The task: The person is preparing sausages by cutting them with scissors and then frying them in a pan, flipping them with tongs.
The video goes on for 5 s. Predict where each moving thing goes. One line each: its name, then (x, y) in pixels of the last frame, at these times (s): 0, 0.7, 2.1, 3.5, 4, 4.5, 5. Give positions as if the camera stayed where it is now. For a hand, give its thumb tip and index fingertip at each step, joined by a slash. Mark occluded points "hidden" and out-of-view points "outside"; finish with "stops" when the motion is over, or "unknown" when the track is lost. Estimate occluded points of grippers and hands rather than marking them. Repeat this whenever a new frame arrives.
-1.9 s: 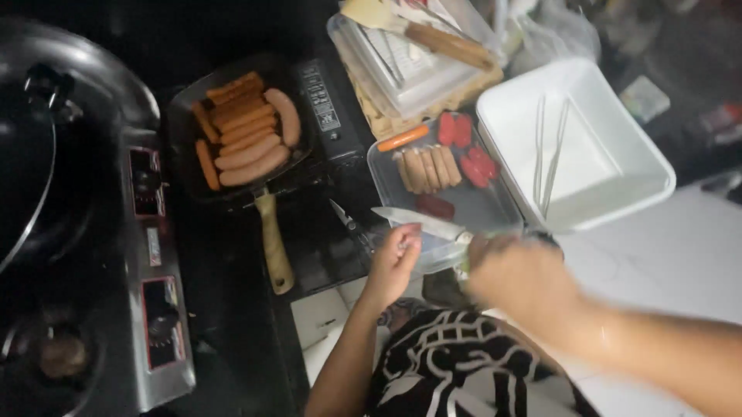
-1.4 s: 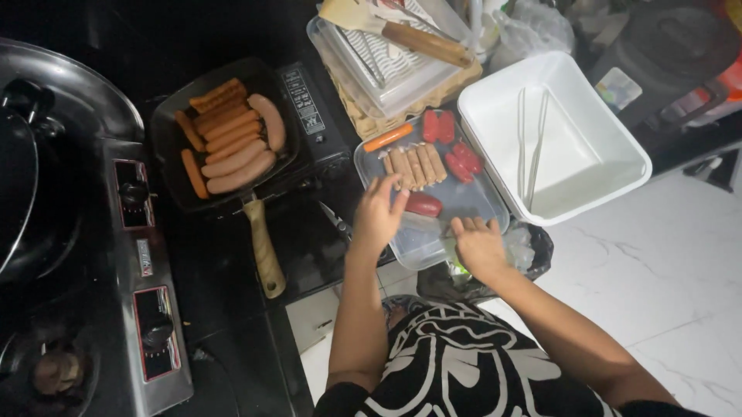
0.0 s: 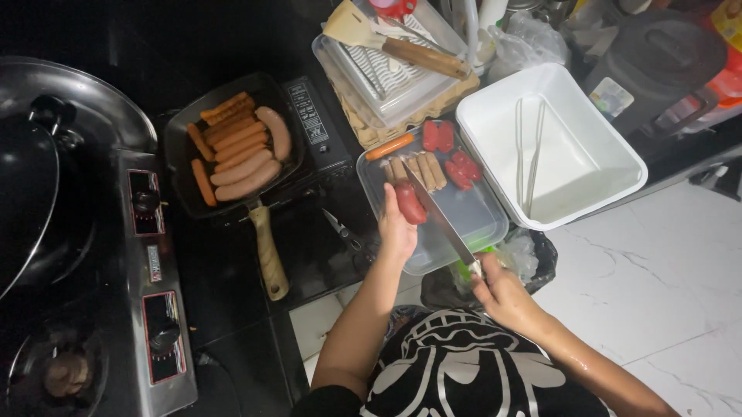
kitchen knife with gray handle: (449, 229) (447, 229) (440, 223) (428, 202) (436, 221) (430, 226) (426, 225)
short red sausage: (409, 203) (414, 211) (422, 212) (421, 204) (420, 213) (414, 214) (413, 217)
left hand: (386, 182)/(403, 188) (388, 188)/(409, 198) (403, 191)/(422, 201) (395, 174)/(416, 178) (417, 210)/(396, 200) (424, 226)/(411, 215) (424, 225)/(414, 215)
right hand: (469, 280)/(467, 263) (475, 276)/(479, 270) (458, 270)/(463, 266) (448, 242)/(454, 240) (452, 258)/(460, 253) (438, 250)/(446, 244) (437, 251)/(446, 247)

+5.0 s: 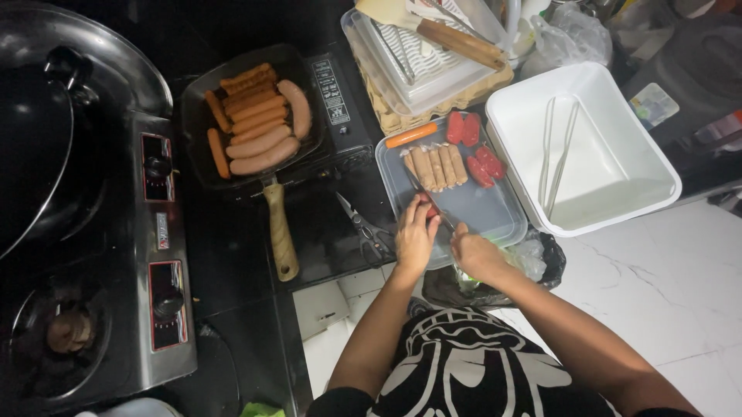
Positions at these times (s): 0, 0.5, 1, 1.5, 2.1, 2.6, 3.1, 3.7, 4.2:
kitchen knife with gray handle: (441, 217) (461, 237) (457, 227) (445, 222) (442, 226) (441, 227) (447, 221) (437, 206) (440, 203)
left hand: (438, 217)/(429, 206) (437, 215)/(428, 206) (434, 216)/(426, 208) (430, 213)/(422, 207) (412, 199)/(406, 203) (417, 205)/(407, 205) (410, 196)/(408, 193) (420, 196)/(417, 194) (423, 195)/(419, 190)
right hand: (449, 245)/(458, 241) (473, 272)/(478, 269) (464, 246)/(478, 262) (451, 245)/(457, 241) (453, 257)/(460, 254) (456, 257)/(463, 256) (463, 255)/(470, 254) (451, 241)/(461, 240) (455, 241)/(467, 237)

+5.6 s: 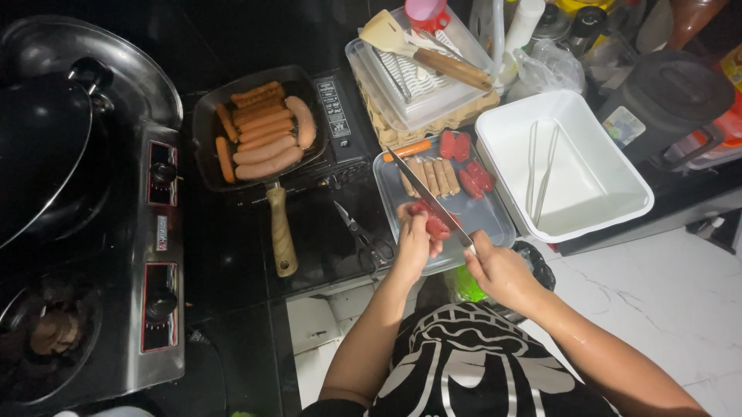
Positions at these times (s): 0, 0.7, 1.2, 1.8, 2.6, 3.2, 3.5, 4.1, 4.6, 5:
kitchen knife with gray handle: (448, 217) (444, 221) (465, 216) (475, 217) (458, 232) (460, 226) (487, 238) (547, 221) (462, 244) (397, 240)
short red sausage: (432, 220) (435, 222) (435, 223) (444, 220) (425, 219) (437, 242) (449, 243) (459, 183) (468, 175) (468, 175)
left hand: (422, 212)/(420, 208) (424, 220)/(423, 211) (429, 226)/(426, 207) (435, 227)/(432, 212) (426, 225)/(416, 213) (432, 234)/(426, 226) (439, 236)/(440, 228) (451, 178)/(445, 171) (394, 241)/(385, 233) (338, 289)/(333, 281)
right hand: (468, 257)/(475, 250) (459, 255)/(468, 246) (481, 248)/(472, 253) (488, 243)/(480, 252) (478, 267)/(481, 263) (474, 253)/(477, 261) (499, 260)/(494, 268) (556, 234)/(550, 268) (486, 268)/(472, 256) (421, 274)/(426, 260)

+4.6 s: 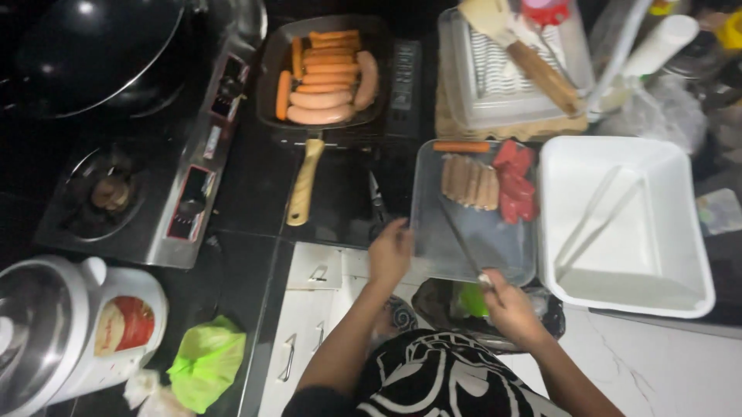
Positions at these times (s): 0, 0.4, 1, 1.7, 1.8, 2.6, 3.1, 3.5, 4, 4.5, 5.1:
kitchen knife with gray handle: (472, 261) (412, 231) (326, 213) stops
black-handled scissors: (379, 211) (379, 211) (375, 205) (448, 284) (474, 296) (518, 300) (508, 298) (490, 286) (461, 282) (462, 284) (447, 247)
bunch of linked tan sausages: (470, 183) (470, 183) (470, 183) (470, 183) (470, 183) (468, 184) (456, 184) (462, 195) stops
left hand: (408, 230)/(404, 220) (338, 253)/(338, 243) (293, 258)/(298, 248) (385, 221)/(391, 210) (427, 199)/(424, 186) (466, 191)/(455, 178) (474, 195)/(459, 188) (450, 229)/(447, 216) (443, 223)/(443, 217) stops
right hand: (486, 293)/(479, 276) (421, 271)/(432, 260) (365, 236)/(374, 228) (455, 305)/(460, 287) (476, 320)/(481, 298) (513, 333)/(521, 303) (506, 330)/(509, 302) (487, 318)/(491, 294) (468, 303)/(467, 295) (474, 294)/(471, 288) (450, 250)/(455, 253)

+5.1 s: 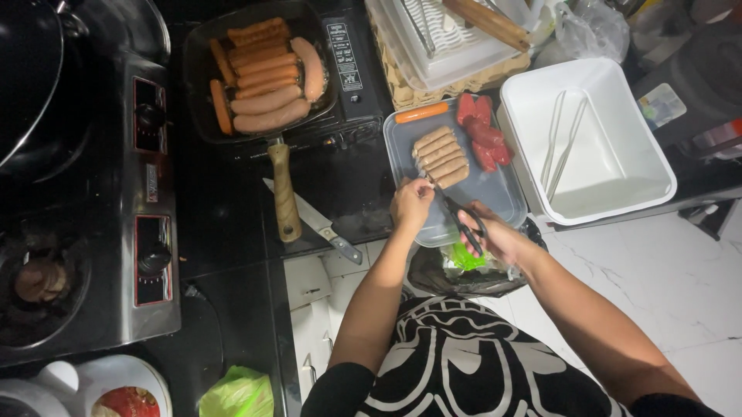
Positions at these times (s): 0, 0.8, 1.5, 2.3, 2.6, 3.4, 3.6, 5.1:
black-handled scissors: (454, 210) (451, 199) (449, 194) (444, 193) (442, 195) (435, 193) (437, 192) (426, 185)
strip of clear sausage casing: hidden hidden hidden (423, 183) (419, 181) (407, 183) (406, 181) (403, 171)
left hand: (429, 189)/(431, 187) (431, 192)/(433, 189) (432, 197)/(434, 193) (424, 201)/(427, 197) (423, 200)/(425, 197) (402, 202)/(404, 200) (399, 198)/(401, 198) (407, 176)/(406, 175)
right hand: (456, 212)/(457, 215) (452, 208)/(456, 202) (456, 190)/(452, 209) (456, 185)/(447, 209) (444, 193)/(446, 206) (437, 183)/(437, 199) (438, 174)/(437, 195) (433, 176)/(429, 196)

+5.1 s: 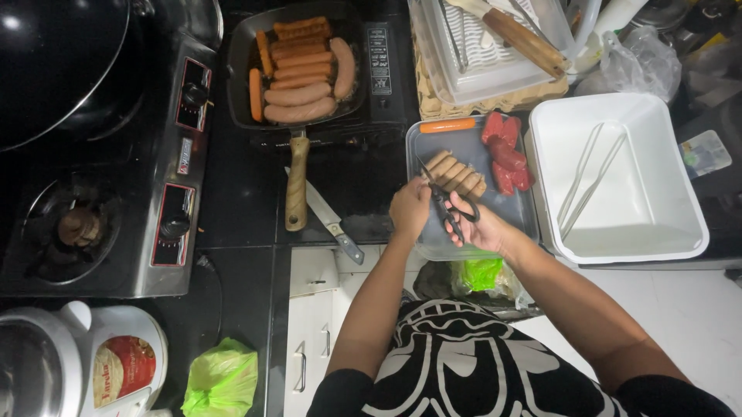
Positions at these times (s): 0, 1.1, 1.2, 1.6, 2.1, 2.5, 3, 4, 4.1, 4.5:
black-handled scissors: (442, 199) (436, 193) (436, 192) (484, 199) (640, 316) (581, 282) (491, 249) (464, 188) (459, 183) (496, 211)
strip of clear sausage casing: (422, 182) (413, 182) (414, 181) (462, 238) hidden hidden hidden hidden hidden hidden
left hand: (424, 187)/(425, 186) (415, 189)/(415, 183) (415, 191)/(415, 184) (455, 254)/(458, 254) (493, 295)/(490, 288) (475, 226)/(485, 211) (439, 178)/(426, 168) (442, 174)/(435, 176) (444, 174)/(431, 164) (451, 178)/(441, 158)
right hand: (449, 192)/(443, 210) (441, 185)/(441, 207) (440, 183)/(439, 208) (497, 202)/(485, 193) (683, 371)/(624, 328) (609, 320)/(563, 291) (503, 251)/(487, 259) (473, 181)/(461, 204) (465, 174)/(459, 196) (510, 199)/(492, 224)

